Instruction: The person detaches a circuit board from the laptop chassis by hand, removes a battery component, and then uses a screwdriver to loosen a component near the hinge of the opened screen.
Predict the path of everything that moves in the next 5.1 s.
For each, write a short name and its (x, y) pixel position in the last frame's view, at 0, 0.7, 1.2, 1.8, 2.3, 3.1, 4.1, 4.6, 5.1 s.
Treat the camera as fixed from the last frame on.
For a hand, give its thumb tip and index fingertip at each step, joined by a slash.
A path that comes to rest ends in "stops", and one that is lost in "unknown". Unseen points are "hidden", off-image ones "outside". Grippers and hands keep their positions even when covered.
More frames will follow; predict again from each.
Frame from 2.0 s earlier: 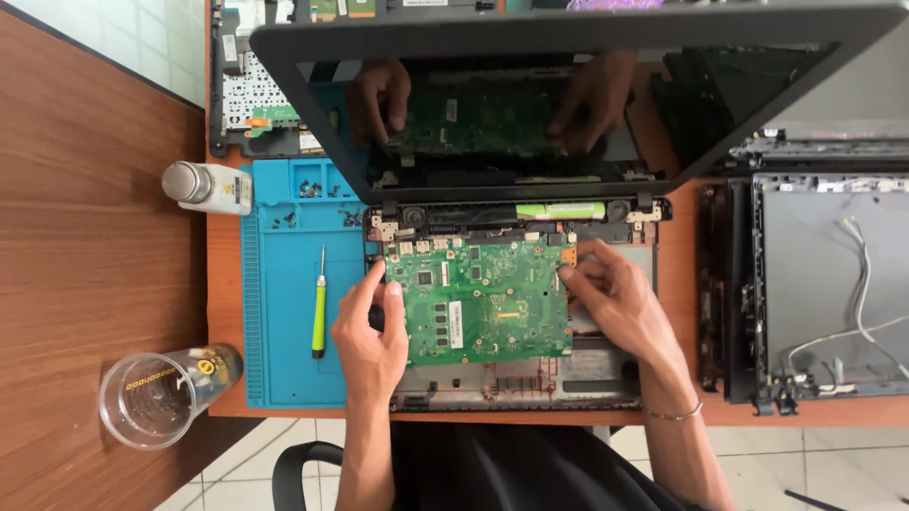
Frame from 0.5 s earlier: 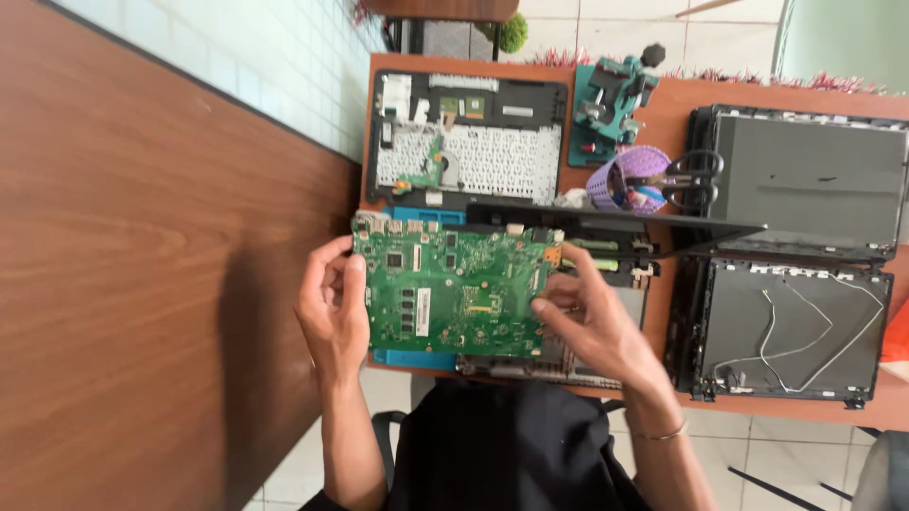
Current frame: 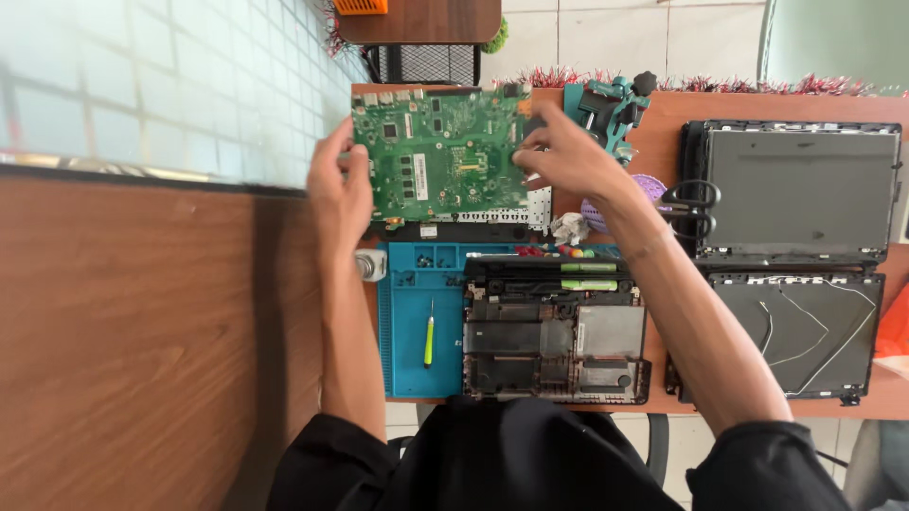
green circuit board: (443, 152) (451, 176) (451, 172) (458, 178) (448, 280) stops
left hand: (358, 148)/(351, 121) (397, 153)/(391, 140) (397, 153)/(389, 137) (405, 170)/(395, 149) (393, 223)/(398, 225) (503, 347)/(505, 340) (499, 337)/(503, 334) (499, 336)/(501, 328) (494, 331)/(494, 321)
right hand: (516, 155)/(526, 119) (510, 165)/(509, 168) (503, 165)/(512, 171) (506, 171)/(518, 156) (584, 219)/(589, 213) (594, 335)/(602, 313) (598, 323)/(603, 306) (605, 323)/(609, 308) (609, 320)/(615, 307)

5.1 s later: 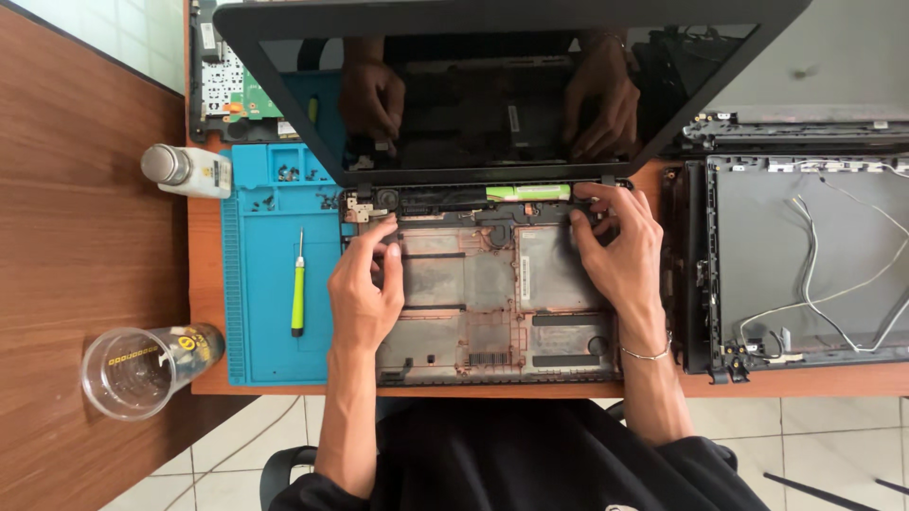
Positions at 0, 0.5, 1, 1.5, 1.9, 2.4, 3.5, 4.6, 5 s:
green and black battery: (487, 194) (487, 194) (487, 194) (490, 199) (493, 202) (491, 199) (492, 207) (486, 217) (472, 242)
left hand: (396, 244)/(393, 224) (401, 251)/(396, 222) (411, 252)/(406, 218) (411, 250)/(406, 216) (413, 264)/(403, 227) (408, 238)/(407, 217) (387, 236)/(405, 234) (389, 232)/(387, 224) (401, 274)/(380, 236)
right hand: (576, 216)/(582, 188) (568, 218)/(571, 190) (567, 220)/(568, 194) (566, 220)/(570, 190) (560, 222)/(561, 186) (560, 221)/(560, 187) (556, 218)/(557, 183) (545, 217)/(548, 197) (539, 241)/(539, 220)

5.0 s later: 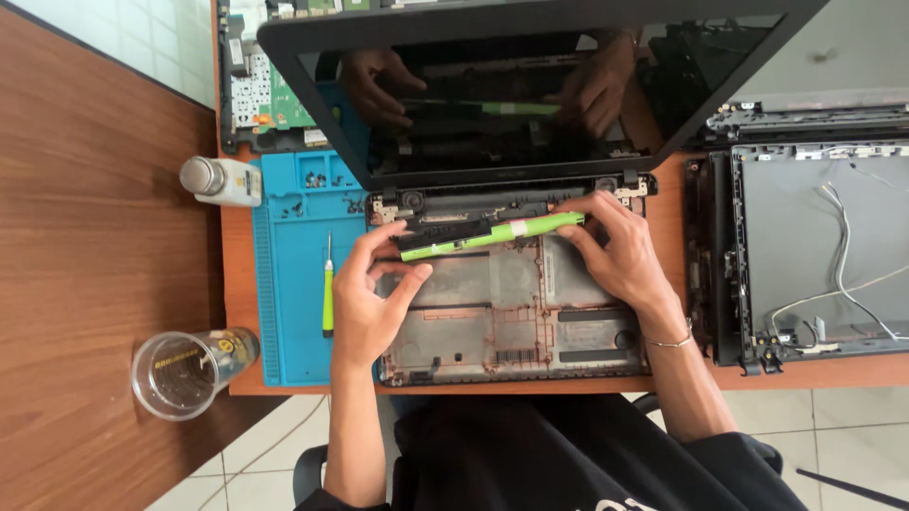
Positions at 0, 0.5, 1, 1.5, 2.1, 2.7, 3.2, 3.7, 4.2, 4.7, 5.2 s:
green and black battery: (491, 234) (504, 278) (500, 274) (492, 254) (453, 230) outside outside (347, 9) (380, 42) (407, 26) outside
left hand: (425, 264)/(404, 228) (427, 293)/(420, 277) (417, 294)/(406, 267) (407, 258)/(407, 242) (307, 219)/(321, 221) outside outside outside (312, 34)/(321, 43) (373, 48)/(373, 47) (424, 54)/(414, 50)
right hand: (559, 228)/(559, 207) (580, 268)/(569, 254) (583, 257)/(564, 254) (574, 248)/(556, 241) (585, 204)/(562, 211) outside outside (463, 16)/(462, 28) (478, 15)/(480, 28) outside outside

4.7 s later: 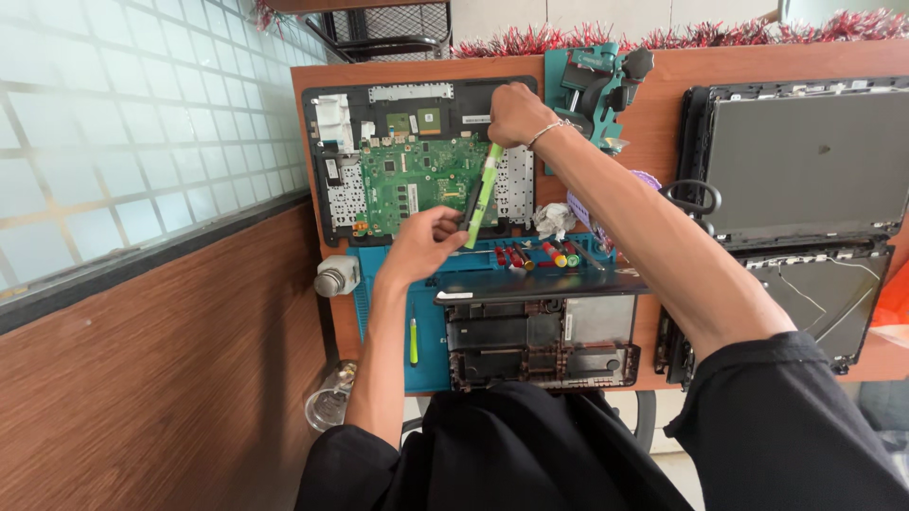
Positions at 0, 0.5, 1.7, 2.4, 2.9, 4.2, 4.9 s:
green and black battery: (483, 192) (503, 169) (508, 187) stops
lime green screwdriver: (413, 336) (413, 336) (413, 336) (413, 336) (413, 336) (413, 336) (392, 344)
left hand: (465, 236)/(460, 218) (497, 224)/(486, 208) (418, 234)/(421, 246) (452, 359)/(436, 337) (448, 350)/(439, 335) (448, 383)/(440, 371) (407, 389)/(398, 386)
right hand: (504, 130)/(502, 127) (487, 82)/(504, 105) (689, 238)/(678, 214) (623, 359)/(645, 335) (612, 355)/(629, 338) (613, 368)/(627, 354) (624, 351)/(658, 326)

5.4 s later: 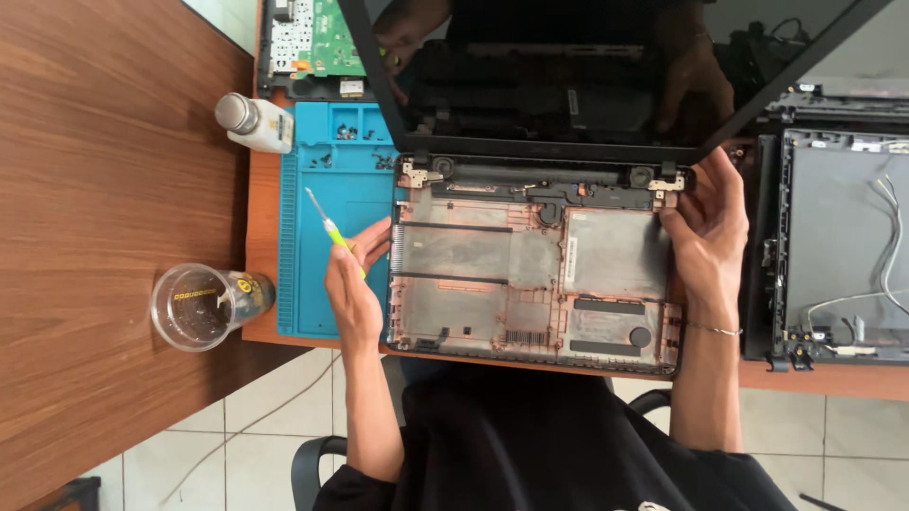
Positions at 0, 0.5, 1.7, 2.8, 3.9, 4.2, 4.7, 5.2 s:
open laptop chassis with screen: (537, 202) (542, 202) (539, 207) (549, 186) (557, 182) (559, 175) stops
lime green screwdriver: (335, 236) (342, 235) (444, 244) (630, 165) hidden hidden hidden hidden
left hand: (334, 248)/(376, 237) (338, 246)/(383, 226) (452, 249)/(454, 239) (638, 177)/(639, 176) (671, 183)/(671, 180) (675, 173)/(685, 163) (672, 179)/(691, 160) (678, 180)/(692, 166)
right hand: (665, 210)/(708, 145) (661, 212)/(703, 151) (656, 223)/(700, 159) (660, 217)/(705, 152) (662, 195)/(693, 152) stops

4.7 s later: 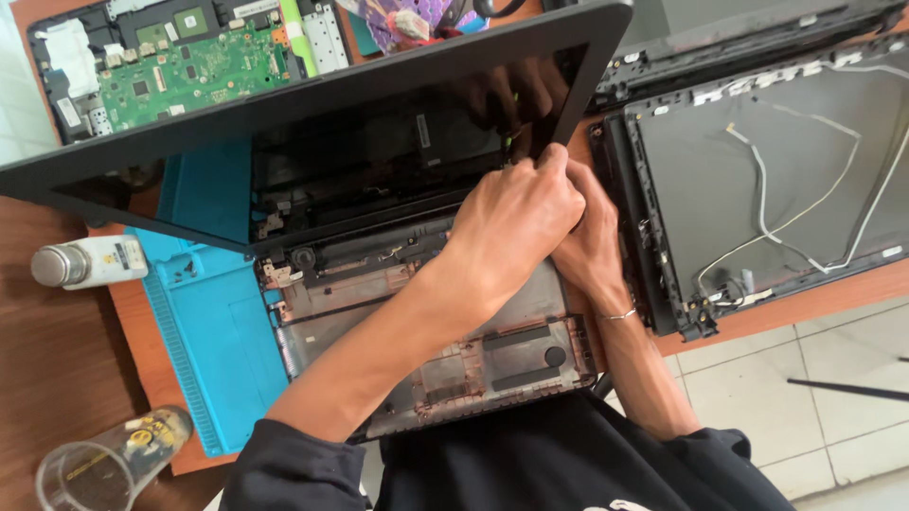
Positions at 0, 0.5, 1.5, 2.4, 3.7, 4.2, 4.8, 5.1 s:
left hand: (530, 205)/(541, 182) (536, 205)/(544, 187) (531, 208)/(541, 182) (526, 195)/(529, 181) (523, 211)/(531, 194) (530, 207)/(533, 193) (524, 207)/(527, 193) (518, 207)/(524, 193)

